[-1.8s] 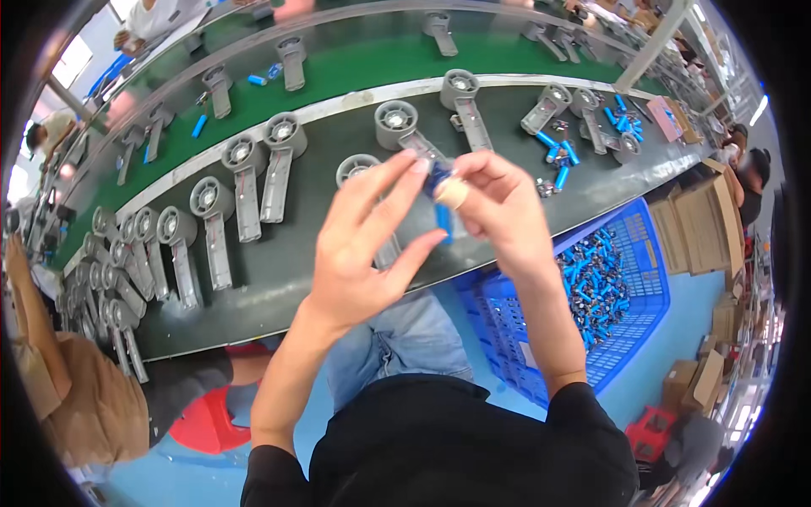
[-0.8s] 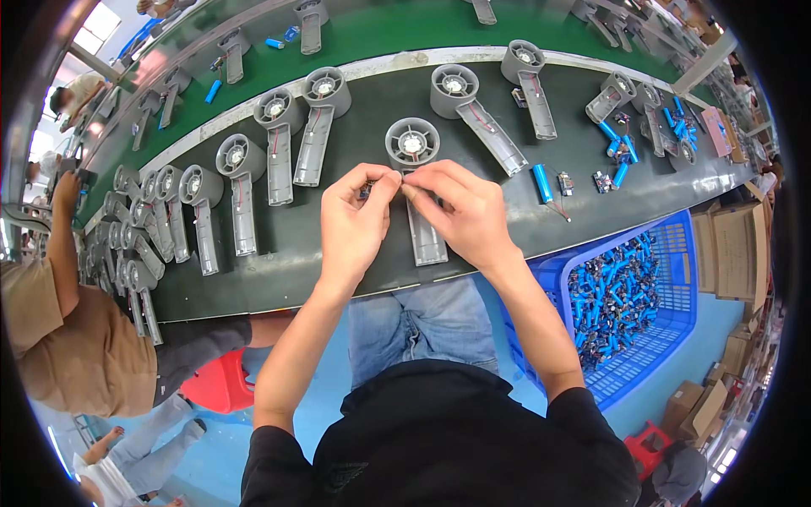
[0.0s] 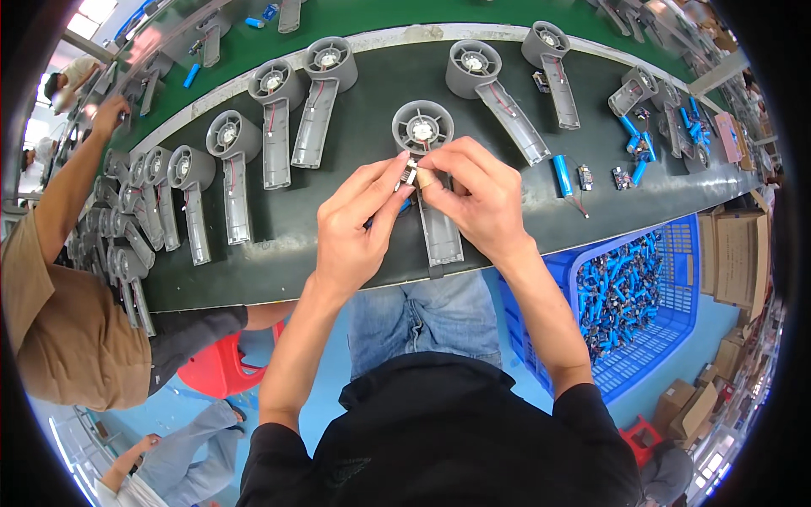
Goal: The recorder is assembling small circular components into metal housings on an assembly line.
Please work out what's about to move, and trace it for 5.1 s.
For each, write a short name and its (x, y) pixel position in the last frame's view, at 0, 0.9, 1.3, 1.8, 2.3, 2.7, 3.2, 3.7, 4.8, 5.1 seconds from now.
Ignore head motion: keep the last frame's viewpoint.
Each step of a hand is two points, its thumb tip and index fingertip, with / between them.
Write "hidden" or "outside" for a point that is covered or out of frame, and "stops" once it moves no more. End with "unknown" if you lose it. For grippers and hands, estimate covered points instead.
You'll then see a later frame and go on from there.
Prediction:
gray fan housing: (431, 171) (430, 177) outside outside stops
gray fan housing: outside outside outside outside (463, 60) (442, 166) (429, 170) (422, 176) stops
blue battery with circuit board: (405, 190) (397, 198) outside outside (176, 71) stops
blue battery with circuit board: hidden hidden hidden hidden (647, 123) (632, 132) (662, 151) (574, 181) (408, 171) (372, 172)
left hand: (403, 190)/(409, 155) (392, 193)/(401, 165) outside outside (439, 58)/(401, 9) (433, 147)/(424, 84) (435, 148)/(421, 88) (491, 160)/(507, 89) (433, 187)/(440, 170) (408, 154)/(410, 162)
right hand: (425, 173)/(427, 162) (441, 220)/(449, 212) outside/(400, 5) outside (480, 100)/(497, 91) (630, 152)/(640, 149) (671, 138)/(654, 134) (596, 131)/(586, 100) (466, 170)/(466, 154) (423, 168)/(425, 153)

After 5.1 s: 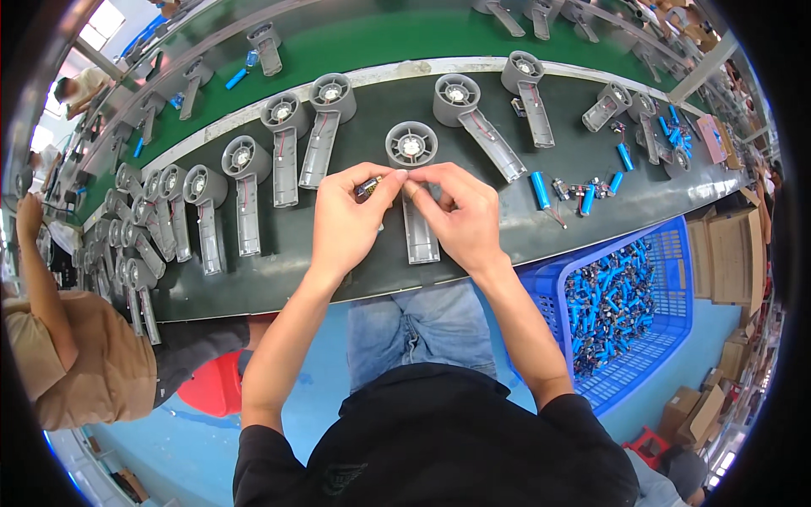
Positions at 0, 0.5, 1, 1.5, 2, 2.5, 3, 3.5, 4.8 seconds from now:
gray fan housing: (416, 190) (416, 190) (416, 190) (416, 190) (416, 190) (416, 190) (344, 27) (220, 69) (220, 69)
gray fan housing: (502, 18) (502, 18) (502, 18) (502, 18) (502, 18) (502, 18) (502, 18) (502, 18) (401, 196)
blue battery with circuit board: (369, 190) (385, 201) (391, 199) (393, 200) (385, 217) (387, 216) (324, 14) (195, 96) (195, 96)
left hand: (399, 176)/(402, 184) (385, 199)/(386, 175) (387, 203)/(388, 177) (389, 206)/(394, 174) (381, 208)/(390, 182) (381, 204)/(393, 181) (314, 14)/(322, 9) outside (400, 180)/(392, 127)
right hand: (413, 188)/(414, 174) (404, 190)/(410, 181) (407, 189)/(410, 181) (410, 190)/(410, 178) (406, 193)/(409, 186) (419, 224)/(436, 210) (345, 42)/(360, 48) (432, 7)/(444, 10) (583, 195)/(583, 178)

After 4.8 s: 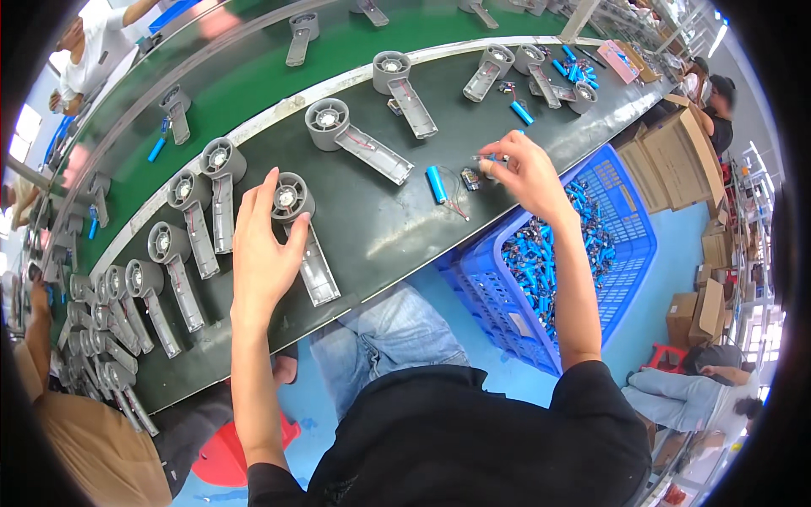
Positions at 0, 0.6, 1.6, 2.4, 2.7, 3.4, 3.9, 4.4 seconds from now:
gray fan housing: (302, 234) (298, 237) (298, 237) (298, 237) (298, 237) (293, 231) (182, 113) hidden
gray fan housing: (300, 38) (300, 38) (300, 38) (300, 38) (300, 38) (300, 38) (300, 38) (186, 93)
blue battery with circuit board: (492, 162) (311, 246) (263, 256) (281, 266) (279, 271) (254, 264) (156, 115) hidden
left hand: (300, 218)/(278, 172) (343, 228)/(331, 170) (282, 252)/(279, 238) (291, 262)/(285, 232) (292, 265)/(287, 236) (278, 241)/(282, 216) (163, 119)/(165, 111) (203, 73)/(197, 61)
right hand: (487, 166)/(482, 150) (356, 201)/(333, 186) (303, 243)/(296, 233) (304, 240)/(305, 234) (303, 245)/(302, 237) (323, 252)/(332, 242) (178, 124)/(195, 115) (327, 19)/(357, 27)

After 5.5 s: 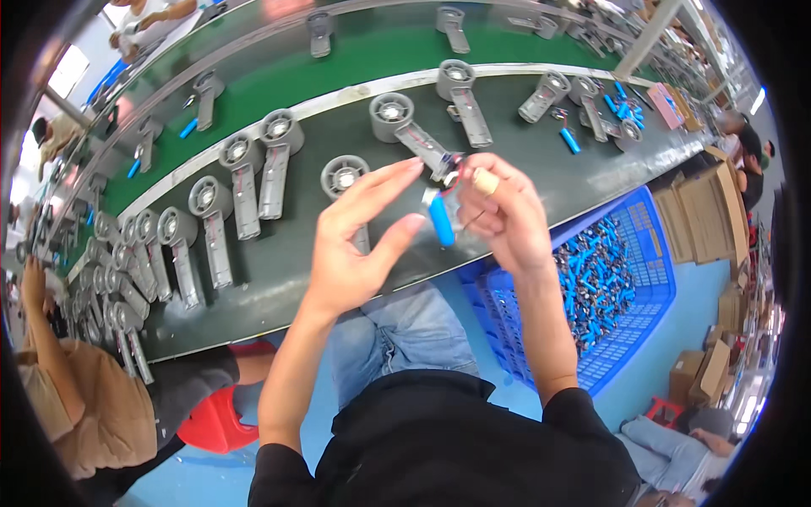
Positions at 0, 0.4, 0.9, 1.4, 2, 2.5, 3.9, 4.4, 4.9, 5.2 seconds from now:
gray fan housing: (351, 203) (351, 203) (351, 203) (351, 203) (351, 203) (351, 203) (296, 49) (274, 59) stops
gray fan housing: (319, 32) (319, 32) (319, 32) (319, 32) (319, 32) (319, 32) (319, 32) (227, 72) (324, 180) (352, 215)
blue battery with circuit board: (442, 203) (314, 223) (319, 225) (322, 226) (338, 243) (337, 245) (275, 52) (245, 83) stops
left hand: (416, 223)/(417, 171) (307, 224)/(305, 197) (349, 234)/(349, 222) (336, 230)/(331, 208) (342, 241)/(341, 206) (341, 240)/(343, 209) (286, 61)/(290, 52) (236, 56)/(223, 46) (324, 173)/(305, 124) (356, 192)/(335, 153)
right hand: (476, 172)/(460, 174) (382, 201)/(366, 201) (366, 228)/(358, 214) (352, 218)/(352, 206) (354, 226)/(353, 218) (358, 221)/(359, 215) (306, 58)/(322, 63) (421, 21)/(441, 27) (564, 114)/(569, 102) (564, 118)/(569, 105)

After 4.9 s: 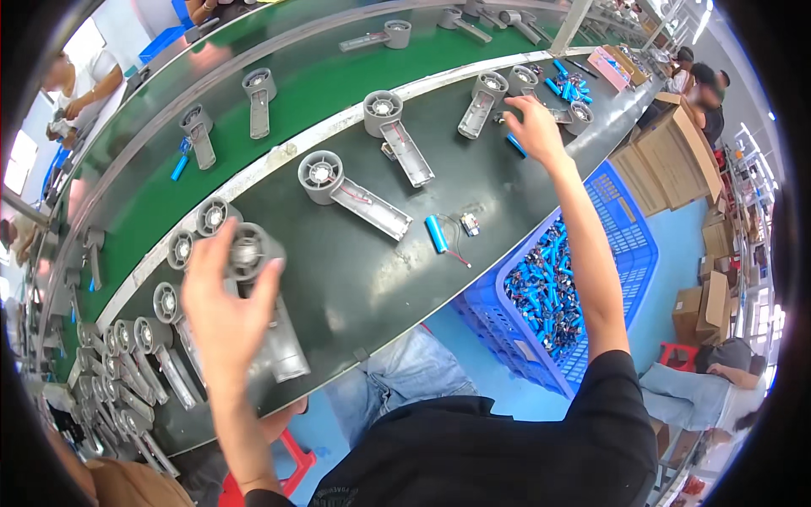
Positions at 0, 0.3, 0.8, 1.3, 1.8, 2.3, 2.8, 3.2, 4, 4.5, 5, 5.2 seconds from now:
gray fan housing: (266, 294) (307, 300) (302, 304) (302, 304) (302, 304) (302, 304) (302, 304) (302, 304) (302, 304) (285, 283) (211, 125) (177, 149)
blue battery with circuit board: (513, 139) (505, 132) (294, 316) (259, 346) (287, 312) (296, 300) (296, 306) (298, 314) (295, 316) (268, 276) (195, 154) (166, 189)
left hand: (269, 267)/(235, 221) (307, 270)/(275, 237) (285, 313)/(274, 274) (314, 319)/(311, 310) (291, 320)/(285, 290) (292, 315)/(285, 288) (296, 321)/(289, 292) (292, 318)/(291, 293) (293, 320)/(291, 295) (269, 289)/(270, 266) (198, 132)/(200, 124) (161, 162)/(147, 144)
right hand: (505, 114)/(508, 99) (505, 123)/(508, 108) (315, 304)/(296, 279) (322, 298)/(308, 289) (314, 302)/(311, 296) (307, 298)/(302, 293) (310, 299)/(307, 292) (309, 298)/(308, 295) (304, 300)/(304, 295) (312, 298)/(320, 297) (231, 129)/(241, 125) (205, 146)/(225, 136)

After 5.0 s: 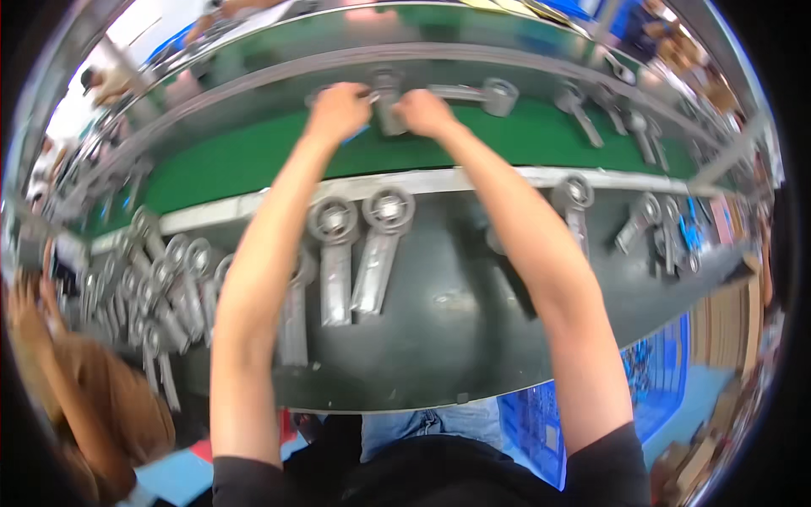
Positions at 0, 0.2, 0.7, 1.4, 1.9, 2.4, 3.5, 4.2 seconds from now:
gray fan housing: (388, 101) (342, 107) stops
gray fan housing: (314, 101) (314, 101) (264, 125) (413, 351) (435, 346) (439, 342) (443, 354) (443, 354)
blue battery with circuit board: (360, 122) (309, 139) stops
bunch of blue batteries with circuit boards: (691, 233) (691, 233) (684, 225) (710, 211) (607, 272) (601, 282) stops
blue battery with circuit board: hidden hidden hidden hidden hidden (619, 253) (405, 354) hidden
left hand: (364, 99)/(365, 91) (302, 105)/(293, 80) (280, 94)/(270, 68) (415, 337)/(405, 284) (453, 322)/(442, 282) (458, 323)/(445, 278) (411, 359)/(420, 341) (419, 351)/(423, 336)
right hand: (393, 112)/(402, 113) (367, 118)/(387, 116) (670, 211)/(694, 211) (711, 191)/(721, 189) (603, 262)/(613, 243) (649, 245)/(647, 230) (448, 368)/(456, 359) (437, 349)/(441, 340)

